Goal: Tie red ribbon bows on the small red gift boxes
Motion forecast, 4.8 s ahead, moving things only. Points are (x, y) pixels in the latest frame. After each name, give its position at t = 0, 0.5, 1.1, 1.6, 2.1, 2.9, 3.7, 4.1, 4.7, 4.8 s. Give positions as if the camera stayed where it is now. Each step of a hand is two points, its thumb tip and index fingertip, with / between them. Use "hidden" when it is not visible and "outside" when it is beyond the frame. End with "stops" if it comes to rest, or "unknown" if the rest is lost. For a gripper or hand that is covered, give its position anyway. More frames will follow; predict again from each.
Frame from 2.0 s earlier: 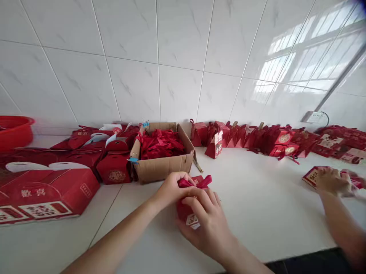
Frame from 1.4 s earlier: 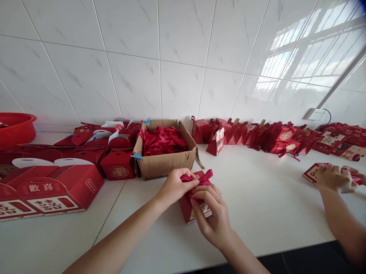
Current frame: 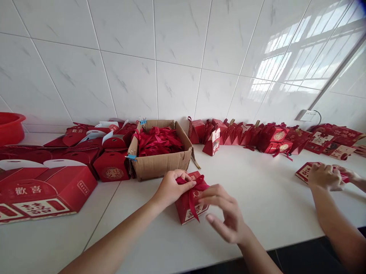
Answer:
small red gift box: (192, 202) (195, 201) (195, 201) (193, 202) (193, 202) (196, 204) (197, 208) (197, 209) (198, 204) (198, 204)
red satin ribbon: (193, 187) (196, 184) (196, 182) (188, 187) (186, 189) (197, 188) (187, 185) (187, 187) (203, 191) (206, 192)
left hand: (197, 182)/(192, 186) (198, 179)/(183, 187) (198, 184)/(182, 188) (191, 171)/(192, 179) (191, 170)/(188, 178) (192, 188)/(181, 198) (190, 191)/(179, 198) (188, 192)/(176, 198) (198, 184)/(199, 187) (202, 184)/(201, 188)
right hand: (207, 212)/(200, 203) (205, 176)/(205, 179) (204, 172)/(205, 176) (191, 184)/(191, 185) (192, 188)/(194, 192) (208, 184)/(201, 177) (192, 185)/(193, 189) (190, 188)/(194, 191) (213, 191)/(216, 196) (212, 190)/(216, 196)

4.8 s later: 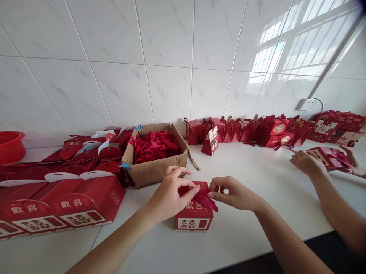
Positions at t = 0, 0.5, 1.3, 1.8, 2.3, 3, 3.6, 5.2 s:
small red gift box: (194, 209) (194, 209) (195, 211) (210, 207) (246, 146) stops
red satin ribbon: (200, 196) (201, 197) (196, 195) (208, 193) (250, 139) stops
small red gift box: (91, 203) (91, 203) (91, 203) (91, 203) (91, 203) (79, 208) (191, 187) (195, 191)
left hand: (197, 188)/(197, 192) (198, 192)/(195, 196) (188, 181)/(188, 174) (174, 225)/(170, 203) (145, 246)/(146, 229) outside (107, 185)/(107, 178) (141, 171)/(141, 177)
right hand: (208, 194)/(214, 199) (202, 178)/(205, 182) (207, 178)/(208, 183) (215, 220)/(224, 182) (242, 186)/(251, 181) (78, 227)/(96, 178) (195, 194)/(201, 168) (200, 203)/(202, 164)

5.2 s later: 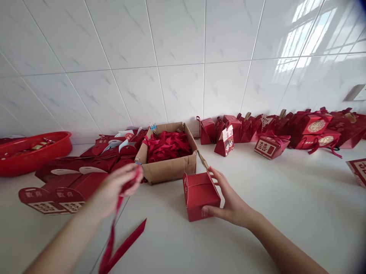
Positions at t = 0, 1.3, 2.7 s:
small red gift box: (201, 196) (196, 191) (191, 192)
red satin ribbon: (113, 232) (157, 204) (155, 205)
left hand: (149, 171)/(150, 177) (181, 180)/(177, 175) (184, 176)/(184, 172)
right hand: (206, 209)/(211, 167) (194, 187)/(190, 186) (190, 174)/(189, 184)

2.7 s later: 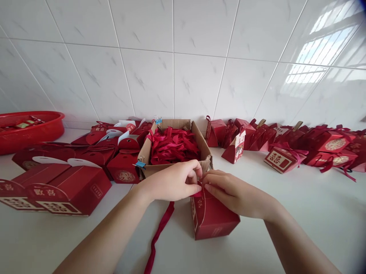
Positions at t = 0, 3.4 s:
small red gift box: (213, 213) (221, 172)
right hand: (209, 186)/(206, 197) (267, 191)/(241, 165)

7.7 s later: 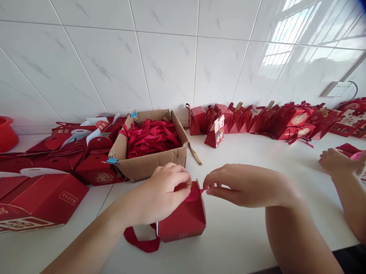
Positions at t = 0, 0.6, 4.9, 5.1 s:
red satin ribbon: (146, 244) (187, 194) (175, 201) (158, 207)
left hand: (191, 187)/(188, 198) (180, 202)/(184, 190) unknown
right hand: (210, 191)/(206, 195) (210, 184)/(217, 193) (291, 132)/(275, 143) (289, 130)/(273, 142)

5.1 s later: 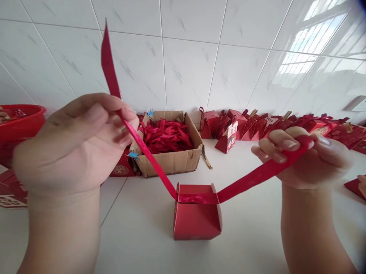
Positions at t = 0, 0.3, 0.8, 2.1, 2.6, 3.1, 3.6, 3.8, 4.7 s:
red satin ribbon: (196, 198) (195, 207) (192, 226) (181, 184) (184, 190) (206, 170) (216, 156) (216, 154) (217, 153)
left hand: (112, 109)/(115, 106) (129, 119)/(114, 100) (149, 109)/(153, 116) (201, 113)/(193, 119) (226, 122)/(219, 126) (246, 129)/(242, 125) (244, 124)/(237, 122) (237, 124)/(229, 126) (225, 118)/(222, 71)
right hand: (328, 140)/(308, 150) (294, 143)/(295, 139) (282, 120)/(286, 108) (273, 102)/(267, 92) (276, 94)/(265, 96) (255, 97)/(251, 100) unknown

